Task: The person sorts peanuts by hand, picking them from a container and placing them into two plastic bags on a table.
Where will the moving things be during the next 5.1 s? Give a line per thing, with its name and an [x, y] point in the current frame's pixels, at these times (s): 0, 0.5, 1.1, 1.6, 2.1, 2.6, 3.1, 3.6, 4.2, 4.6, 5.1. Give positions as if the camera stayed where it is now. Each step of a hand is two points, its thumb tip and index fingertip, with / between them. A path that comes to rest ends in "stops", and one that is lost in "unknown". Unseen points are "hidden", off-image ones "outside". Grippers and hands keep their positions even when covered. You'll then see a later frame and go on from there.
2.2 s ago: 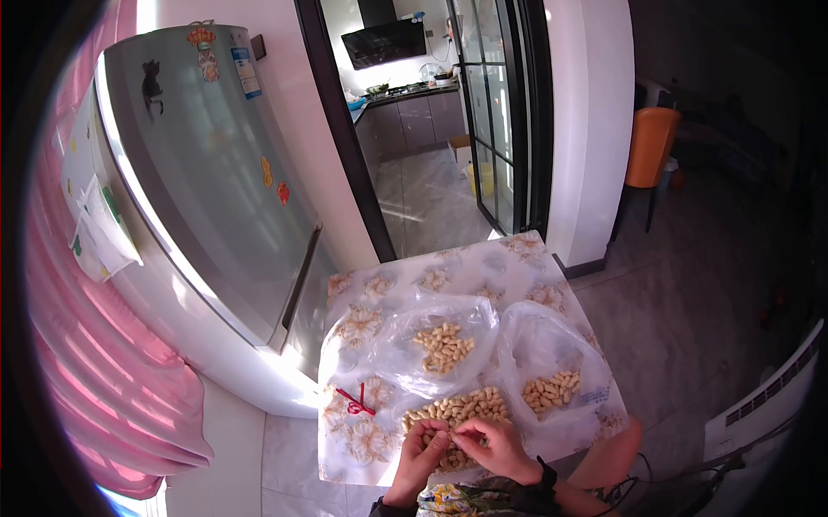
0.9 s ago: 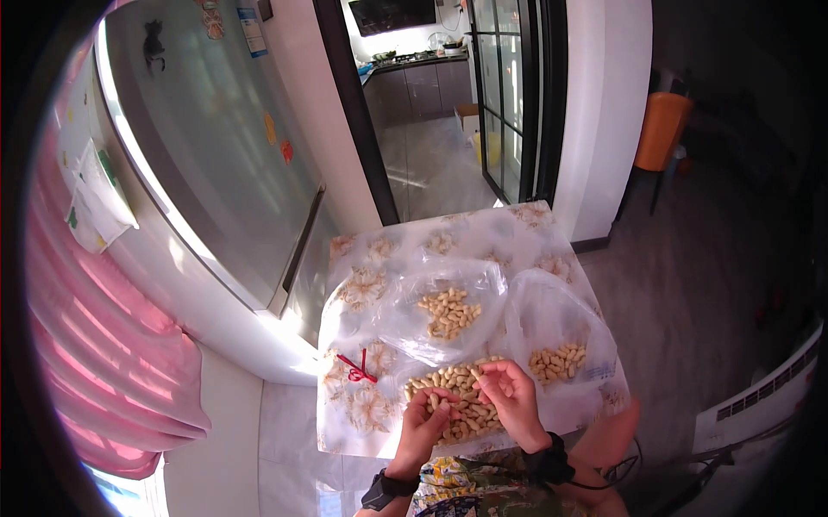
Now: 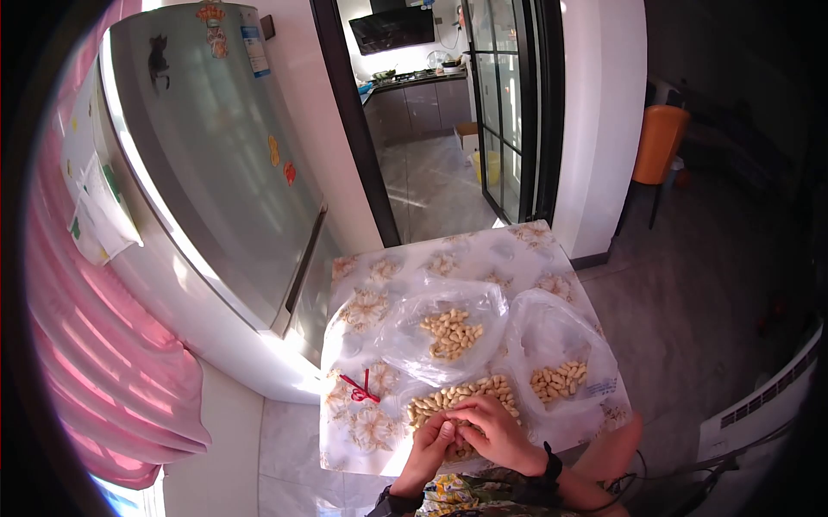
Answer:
peanut in shell: [450, 421] [458, 425] [459, 424] [461, 424] [457, 426] [469, 418] [550, 375] hidden hidden hidden hidden
right hand: [459, 428]/[452, 415] [465, 429]/[469, 423] stops

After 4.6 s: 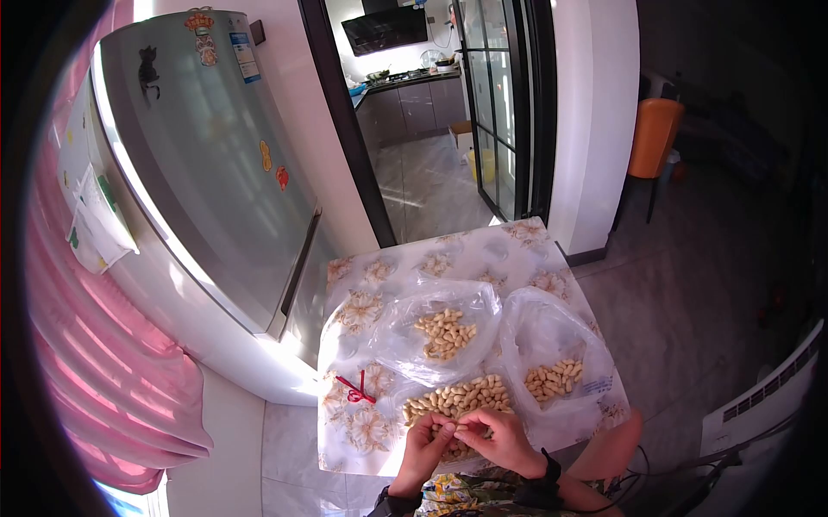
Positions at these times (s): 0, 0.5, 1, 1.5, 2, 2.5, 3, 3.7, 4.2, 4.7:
peanut in shell: [457, 427] [455, 426] [458, 426] [459, 426] [459, 426] [465, 410] hidden hidden hidden hidden
right hand: [459, 432]/[464, 424] [459, 429]/[467, 424] [458, 433]/[466, 426] [459, 432]/[467, 426] [459, 432]/[465, 425] [467, 417]/[468, 404] [453, 373]/[455, 345] [460, 434]/[460, 423] [457, 434]/[468, 430] [463, 434]/[474, 433]

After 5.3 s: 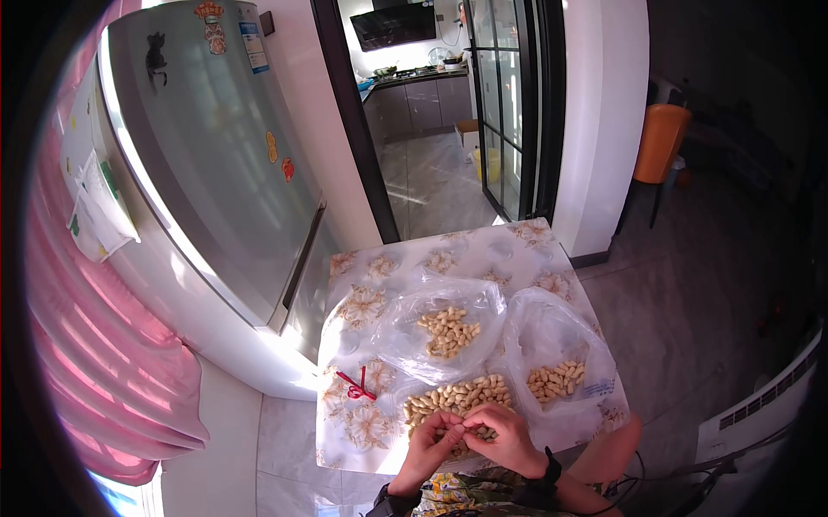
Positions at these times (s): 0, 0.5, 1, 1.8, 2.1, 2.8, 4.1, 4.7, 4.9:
left hand: [461, 427]/[461, 422] [457, 425]/[461, 425] [457, 426]/[460, 426] [447, 422]/[454, 418] [443, 418]/[453, 418] [453, 426]/[457, 424] [459, 429]/[458, 433] [465, 435]/[463, 427] [467, 437]/[464, 428]

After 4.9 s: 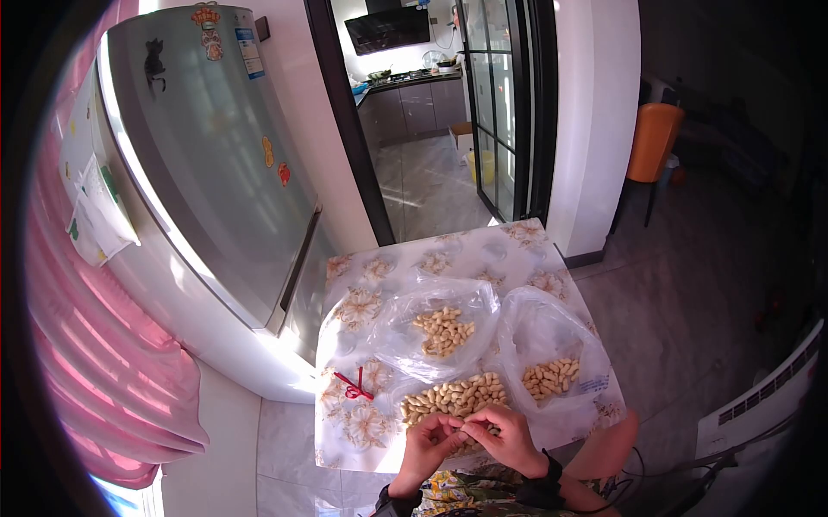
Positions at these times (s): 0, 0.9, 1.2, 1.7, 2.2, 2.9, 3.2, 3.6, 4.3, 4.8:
peanut in shell: [462, 427] [465, 397] [458, 340] hidden hidden hidden hidden hidden hidden hidden
left hand: [463, 433]/[460, 425] [439, 431]/[446, 420] [441, 424]/[445, 416] [446, 424]/[441, 421] [447, 423]/[447, 419] [447, 419]/[452, 419] [445, 418]/[453, 418] [449, 420]/[450, 415] [446, 419]/[446, 413] [444, 418]/[451, 420]
right hand: [466, 427]/[472, 422] [469, 400]/[470, 393] [461, 347]/[462, 337] [446, 427]/[447, 417] [453, 430]/[458, 420] [458, 423]/[460, 411] [458, 422]/[458, 414] [456, 423]/[462, 416] stops

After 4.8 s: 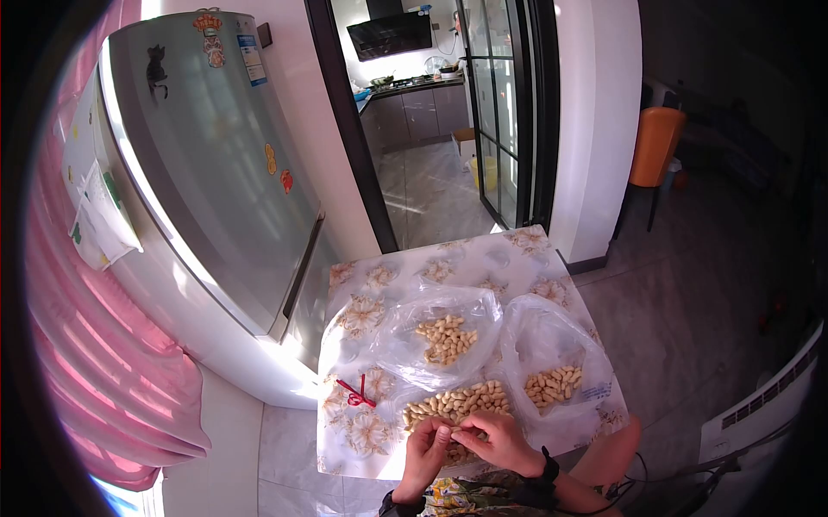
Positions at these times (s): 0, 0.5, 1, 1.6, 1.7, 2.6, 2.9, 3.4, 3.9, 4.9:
left hand: [446, 426]/[453, 428] [446, 425]/[454, 429] [447, 426]/[452, 426] [452, 431]/[449, 424] [451, 429]/[448, 421] [459, 435]/[455, 424] [455, 434]/[444, 414] [467, 447]/[458, 409] [460, 438]/[459, 411] [430, 413]/[451, 412]
right hand: [456, 437]/[462, 429] [455, 435]/[463, 429] [456, 435]/[464, 429] [459, 431]/[461, 426] [459, 429]/[461, 425] [453, 403]/[451, 384] [474, 440]/[466, 401] [469, 438]/[461, 407] [465, 432]/[457, 408] [443, 438]/[432, 418]

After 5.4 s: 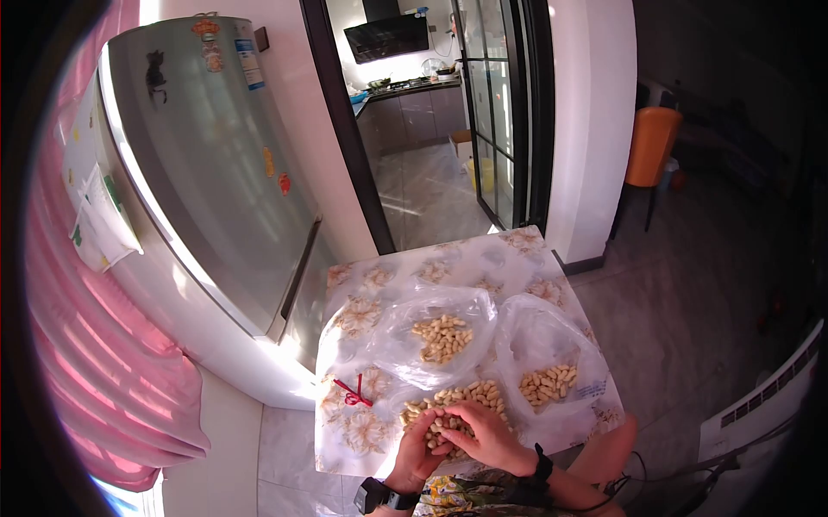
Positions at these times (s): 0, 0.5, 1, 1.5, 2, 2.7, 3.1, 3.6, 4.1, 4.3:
peanut in shell: hidden hidden [463, 413] [456, 420] [455, 421] [453, 420] [459, 416] [446, 350] hidden hidden
left hand: [426, 412]/[440, 414] [436, 413]/[448, 417] [440, 420]/[446, 416] [445, 422]/[447, 420] [443, 421]/[446, 422] [441, 419]/[445, 423] stops
right hand: [448, 430]/[446, 410] [456, 422]/[451, 407] [467, 415]/[465, 407] [459, 425]/[463, 415] [459, 423]/[466, 420] [457, 425]/[464, 421] [458, 422]/[462, 417] [446, 360]/[451, 349] [447, 420]/[445, 410] [448, 429]/[451, 419]

